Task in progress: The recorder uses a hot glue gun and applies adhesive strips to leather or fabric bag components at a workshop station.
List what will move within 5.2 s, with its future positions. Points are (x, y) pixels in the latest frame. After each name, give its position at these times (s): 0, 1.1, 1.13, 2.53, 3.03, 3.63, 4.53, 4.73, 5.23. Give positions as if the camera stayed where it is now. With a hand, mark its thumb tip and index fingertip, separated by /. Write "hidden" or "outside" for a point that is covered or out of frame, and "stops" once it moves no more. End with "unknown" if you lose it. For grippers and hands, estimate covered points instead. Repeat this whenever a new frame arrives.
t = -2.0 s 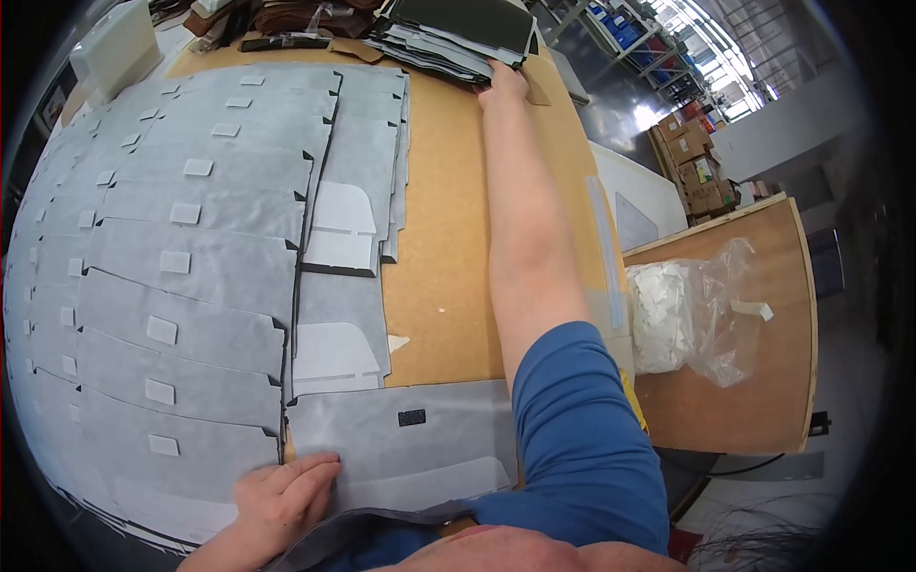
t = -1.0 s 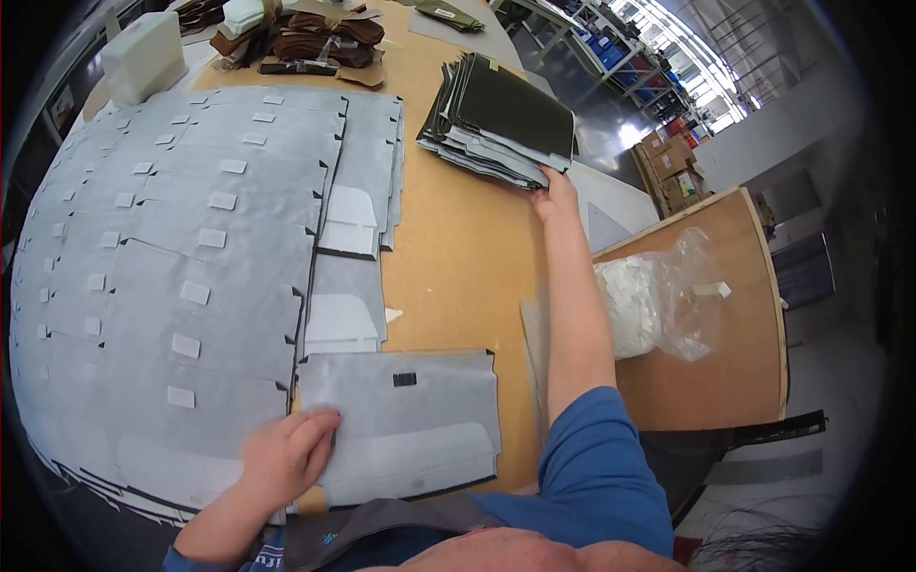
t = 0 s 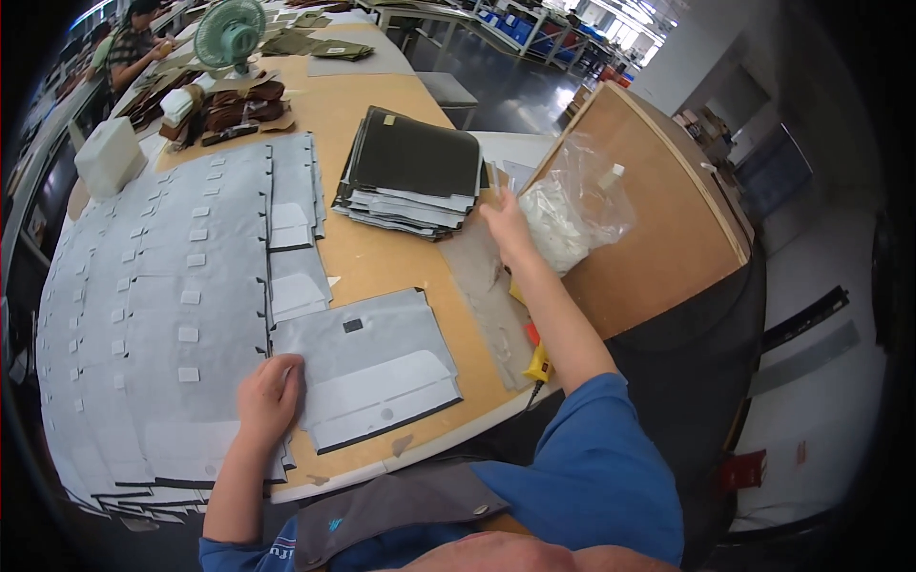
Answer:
grey-lined leather bag panel: (417, 154) (417, 154) (417, 154) (417, 154) (417, 154) (405, 133) (389, 377) (392, 412) (367, 418)
translucent glue sticks: (495, 183) (495, 189) (494, 189) (483, 225) stops
left hand: (293, 373)/(296, 366) (292, 381)/(296, 371) (292, 382)/(296, 371) (289, 379)/(294, 370) (296, 380)/(298, 370) (290, 374)/(292, 361) (317, 415)/(321, 404) (324, 432)/(322, 420) (307, 429)/(282, 403)
right hand: (480, 205)/(495, 189) (501, 193)/(503, 190) (501, 192)/(503, 189) (496, 180)/(488, 167) (448, 206)/(441, 160) (450, 125)/(448, 129) (506, 310)/(486, 295) (476, 391)/(464, 379) (476, 393)/(485, 364)

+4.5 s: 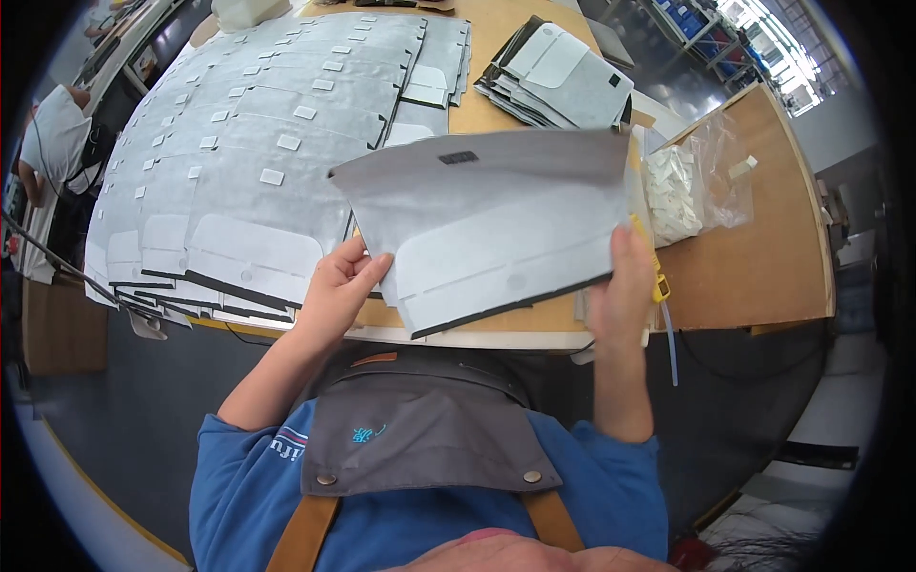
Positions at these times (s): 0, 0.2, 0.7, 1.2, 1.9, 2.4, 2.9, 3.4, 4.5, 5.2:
grey-lined leather bag panel: (490, 222) (466, 274) (443, 263) (443, 263) (443, 263) (443, 263) (443, 263) (443, 263) (451, 225) (453, 225)
grey-lined leather bag panel: (570, 71) (570, 71) (570, 71) (570, 71) (568, 48) (405, 159) (440, 349) (445, 312) (440, 307) (442, 305)
left hand: (387, 253)/(396, 246) (383, 281)/(385, 271) (367, 272)/(354, 239) (359, 268)/(356, 254) (377, 272)/(374, 257) (326, 235)/(383, 252) (347, 279)/(371, 290) (373, 295)/(352, 240) (411, 176)/(400, 150) (390, 185)/(381, 169)
right hand: (617, 229)/(602, 210) (548, 308)/(541, 293) (545, 312)/(566, 289) (541, 105)/(561, 69) (569, 75)/(572, 55) (567, 231)/(543, 216) (541, 346)/(520, 334) (538, 324)/(512, 310) (518, 201)/(533, 190) (517, 233)/(536, 192)

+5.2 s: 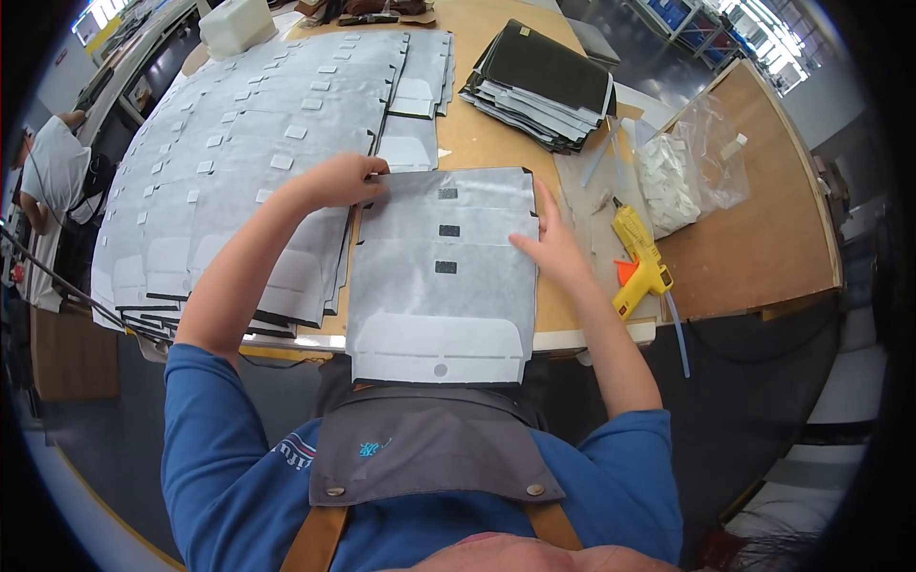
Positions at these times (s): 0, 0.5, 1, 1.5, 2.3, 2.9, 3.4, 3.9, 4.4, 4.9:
grey-lined leather bag panel: (448, 193) (454, 149) (449, 159) stops
grey-lined leather bag panel: (448, 230) (455, 187) stops
grey-lined leather bag panel: (444, 312) (452, 272) stops
yellow hot glue gun: (641, 257) (641, 257) (655, 242) (667, 255) (752, 274) (746, 320) (748, 329) (730, 323) (732, 321) (737, 316)
left hand: (384, 197)/(375, 182) (386, 184)/(369, 140) (415, 217)/(420, 200) (558, 286)/(579, 279) (521, 206)/(545, 209) (679, 165)/(677, 165) (666, 198)/(662, 177) (674, 163)/(666, 161) (673, 159)/(674, 163) (690, 137)/(688, 154)
right hand: (513, 235)/(529, 193) (524, 199)/(550, 147) (631, 269)/(646, 271) (616, 285)/(631, 294) (717, 329)/(721, 287) (673, 367)/(673, 326) (665, 360)/(664, 320) (668, 367)/(668, 329) (671, 369)/(672, 331) (680, 370)/(680, 329)

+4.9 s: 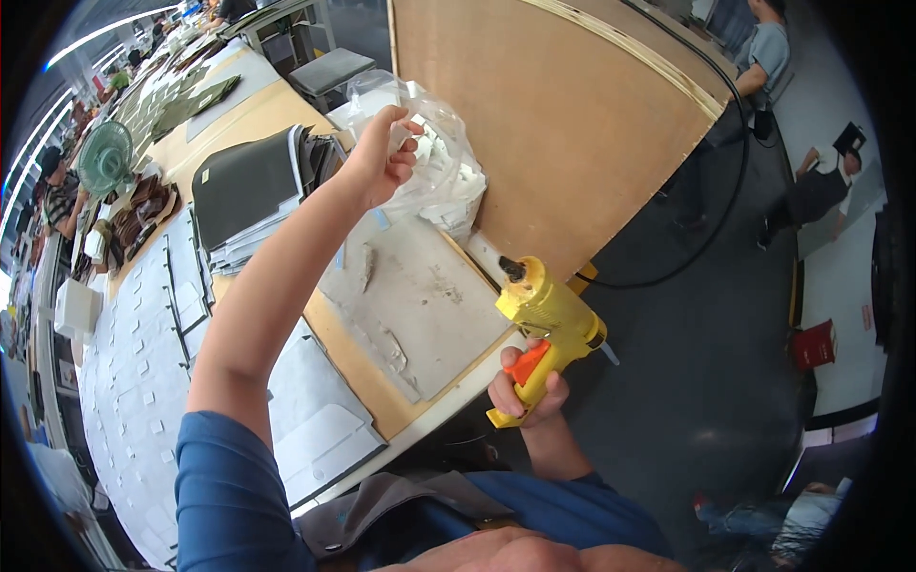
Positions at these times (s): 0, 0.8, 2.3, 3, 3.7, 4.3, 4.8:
yellow hot glue gun: (552, 322) (364, 305) (335, 393) (340, 388) (340, 389) (345, 386) (350, 388)
bunch of small white fabric patches: (402, 139) (250, 488) hidden hidden hidden hidden hidden
left hand: (402, 113)/(416, 131) (244, 463)/(252, 449) (292, 461)/(283, 447) (290, 465)/(282, 447) stops
right hand: (561, 378)/(528, 338) (394, 385)/(368, 305) (351, 441)/(339, 404) (354, 435)/(344, 400) (354, 435)/(345, 401) (359, 432)/(351, 400) (362, 436)/(357, 406)

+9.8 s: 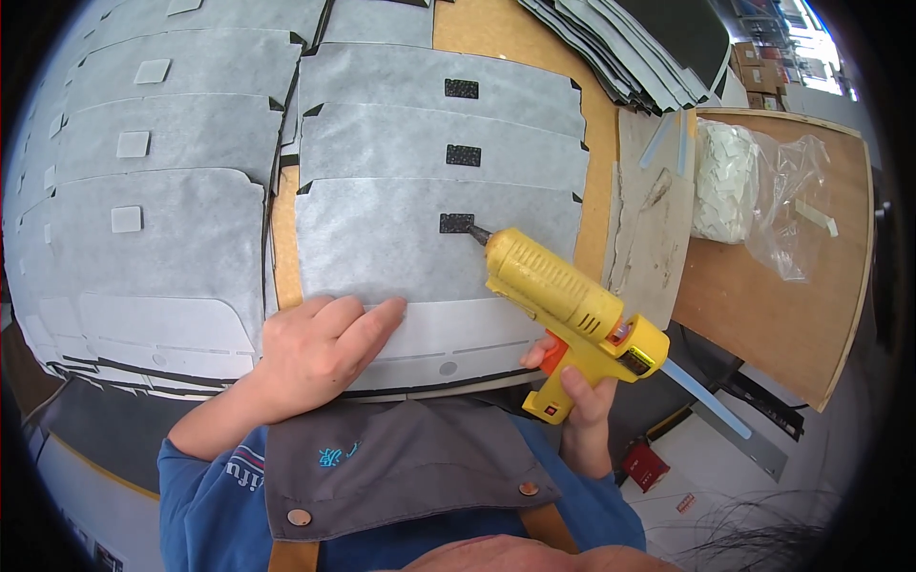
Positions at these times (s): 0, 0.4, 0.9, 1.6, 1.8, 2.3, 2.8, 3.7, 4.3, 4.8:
yellow hot glue gun: (574, 309) (563, 300) (564, 307) (578, 312) (582, 309) (722, 339) (672, 264) (673, 295) stops
bunch of small white fabric patches: hidden hidden hidden hidden hidden hidden (376, 366) (424, 392) (447, 379) (454, 366)
left hand: (377, 327)/(393, 305) (370, 328)/(391, 305) (372, 331)/(396, 304) (378, 324)/(397, 304) (378, 321)/(392, 306) (365, 305)/(377, 295) (368, 392)/(407, 313) (440, 382)/(464, 332) (450, 373)/(470, 355) (440, 350)/(455, 357)
right hand: (562, 372)/(557, 321) (554, 364)/(548, 311) (550, 374)/(549, 315) (564, 373)/(563, 322) (573, 368)/(561, 318) (716, 366)/(717, 339) (685, 284)/(667, 258) (472, 388)/(464, 395) (484, 381)/(489, 380) (491, 367)/(493, 369)

